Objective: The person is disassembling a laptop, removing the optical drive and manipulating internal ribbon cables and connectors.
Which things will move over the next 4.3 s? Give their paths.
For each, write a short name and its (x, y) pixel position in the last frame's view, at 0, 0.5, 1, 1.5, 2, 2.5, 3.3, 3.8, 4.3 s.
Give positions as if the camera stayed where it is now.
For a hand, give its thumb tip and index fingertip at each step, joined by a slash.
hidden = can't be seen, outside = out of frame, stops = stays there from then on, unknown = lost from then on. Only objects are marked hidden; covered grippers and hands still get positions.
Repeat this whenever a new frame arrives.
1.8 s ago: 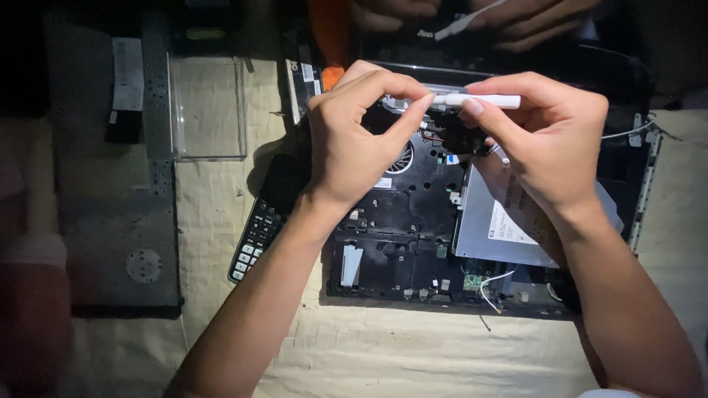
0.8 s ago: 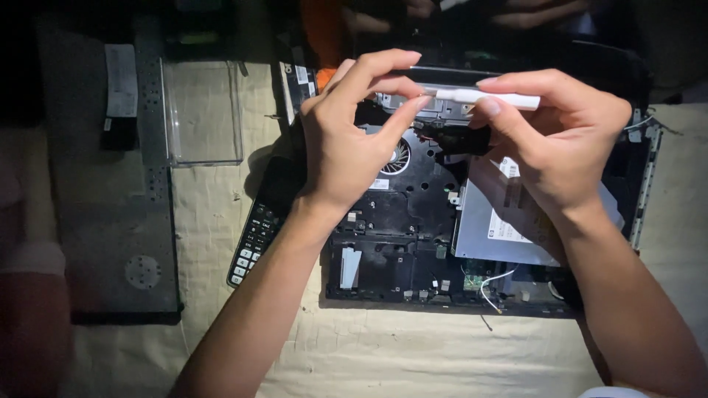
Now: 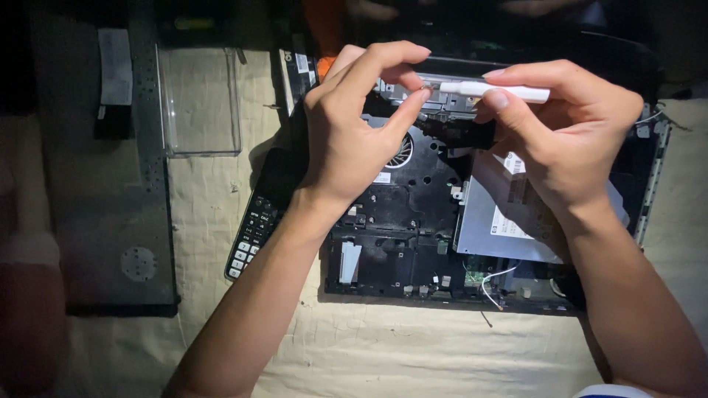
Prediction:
white precision screwdriver: (493, 91) (500, 89) (502, 92) (487, 95) (484, 98) (486, 95) (494, 89) (592, 208) (657, 309)
left hand: (426, 85)/(424, 59) (428, 75)/(422, 80) (420, 76)/(434, 79) (413, 74)/(430, 84) (416, 74)/(428, 83) (419, 79)/(430, 82) (394, 80)/(420, 57) (423, 86)/(432, 83) (537, 200)/(571, 165)
right hand: (491, 86)/(494, 77) (495, 82)/(500, 75) (499, 85)/(504, 79) (488, 96)/(500, 82) (478, 97)/(494, 83) (480, 96)/(495, 82) (486, 79)/(490, 78) (617, 222)/(595, 198) (677, 347)/(666, 314)

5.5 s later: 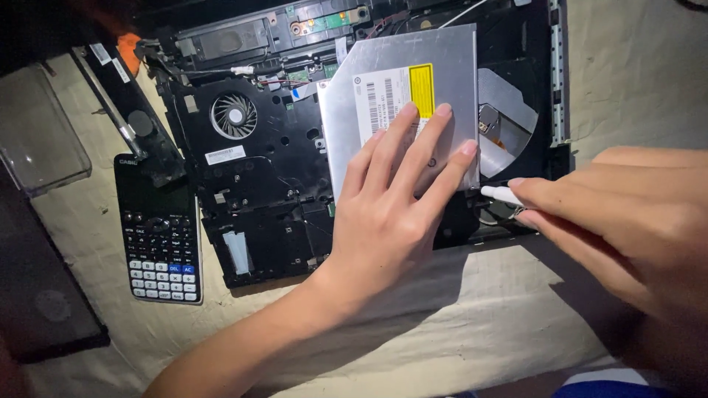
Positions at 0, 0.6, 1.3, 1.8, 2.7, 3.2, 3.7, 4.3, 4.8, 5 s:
white precision screwdriver: (513, 197) (510, 198) (494, 193) (516, 197) (487, 195) (499, 192) (494, 192) (486, 185) (493, 188) (496, 189)
right hand: (527, 216)/(514, 192) (520, 215)/(516, 197) (480, 211)/(502, 180) (488, 195)/(565, 225) (493, 197)/(487, 184) (489, 191)/(476, 157) (472, 189)/(498, 172) (507, 203)/(510, 186) (499, 205)/(502, 180) (490, 197)/(511, 169)

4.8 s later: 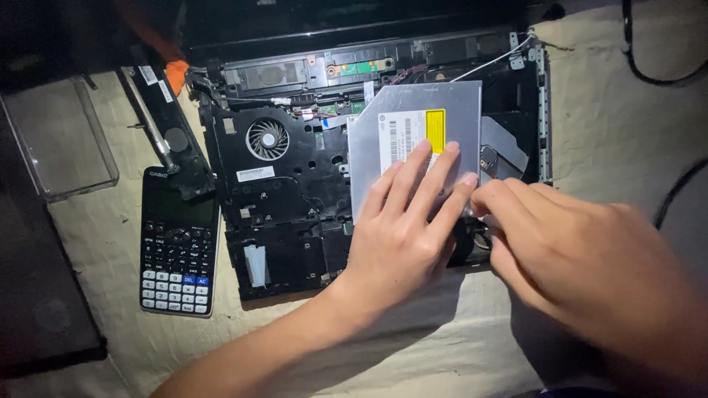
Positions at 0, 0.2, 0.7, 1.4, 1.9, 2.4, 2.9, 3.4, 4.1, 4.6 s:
right hand: (497, 236)/(500, 215) (489, 228)/(506, 206) (487, 231)/(507, 205) (496, 229)/(502, 233) (493, 227)/(538, 262) (488, 222)/(511, 245) (498, 220)/(523, 251) (482, 239)/(491, 206) (504, 233)/(496, 222) (494, 223)/(527, 260)

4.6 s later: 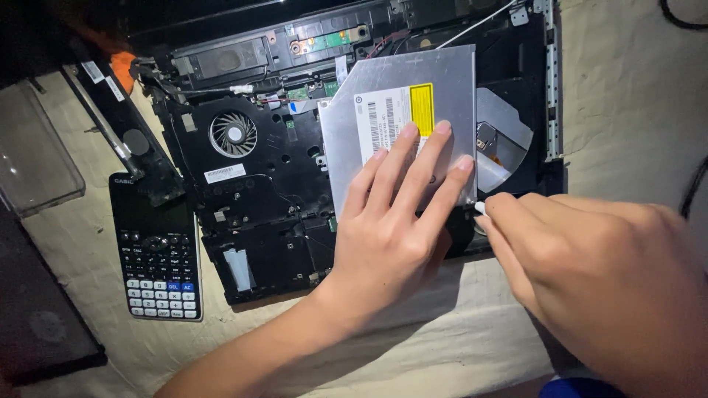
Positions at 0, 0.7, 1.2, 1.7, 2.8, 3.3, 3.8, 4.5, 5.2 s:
white precision screwdriver: (482, 208) (473, 203) (477, 200) (516, 210) (526, 214) (535, 218) (638, 134) hidden hidden
silver optical drive: (399, 130) (399, 130) (399, 130) (399, 130) (403, 140) (389, 141) (384, 137) (364, 132) (400, 139)
left hand: (433, 194)/(467, 160) (443, 181)/(469, 161) (449, 182)/(472, 157) (444, 177)/(471, 159) (452, 179)/(470, 166) (448, 180)/(462, 166) (443, 173)/(455, 169) (389, 208)/(421, 159) (304, 172)/(313, 164)
right hand: (493, 213)/(531, 254) (484, 218)/(516, 230) (485, 211)/(507, 225) (499, 200)/(493, 208) (498, 201)/(491, 205) (505, 199)/(502, 197) (638, 145)/(636, 133) unknown

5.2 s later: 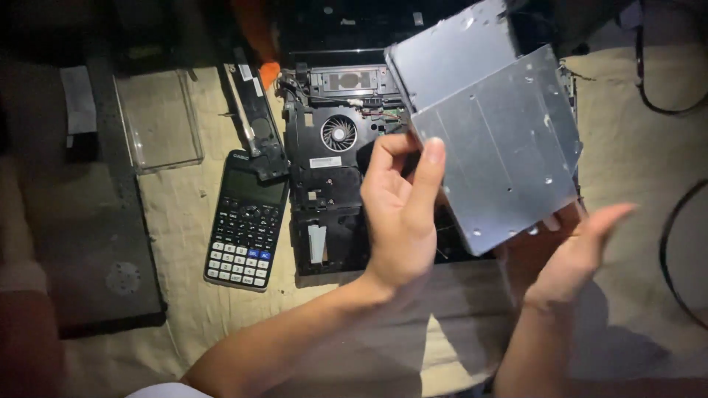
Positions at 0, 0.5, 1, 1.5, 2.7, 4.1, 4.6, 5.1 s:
white precision screwdriver: hidden hidden (620, 141) (577, 142) (578, 149) hidden (371, 179) hidden
silver optical drive: (492, 138) (501, 173) (500, 125) (483, 129) (477, 136) (613, 145) stops
left hand: (434, 148)/(429, 149) (400, 130)/(439, 133) (407, 147)/(393, 172) (399, 139)/(386, 134) (404, 139)/(407, 131) (319, 79)/(325, 60) (286, 69)/(271, 93) (301, 81)/(280, 91)
right hand: (617, 203)/(551, 195) (549, 238)/(547, 231) (564, 126)/(568, 117) (540, 128)/(540, 121) (542, 133)/(541, 134) unknown

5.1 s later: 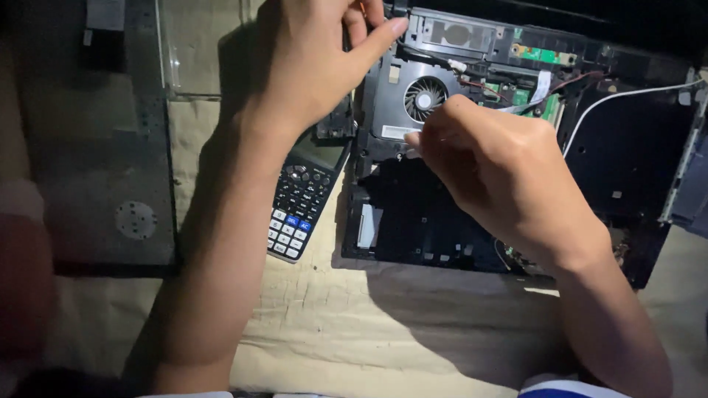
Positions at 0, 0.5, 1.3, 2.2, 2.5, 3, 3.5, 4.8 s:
right hand: (420, 146)/(444, 152) (411, 154)/(384, 119) (413, 165)/(381, 137) (397, 144)/(391, 140) (411, 172)/(368, 113) (406, 173)/(399, 155) (394, 158)/(423, 145) (423, 169)/(388, 142)

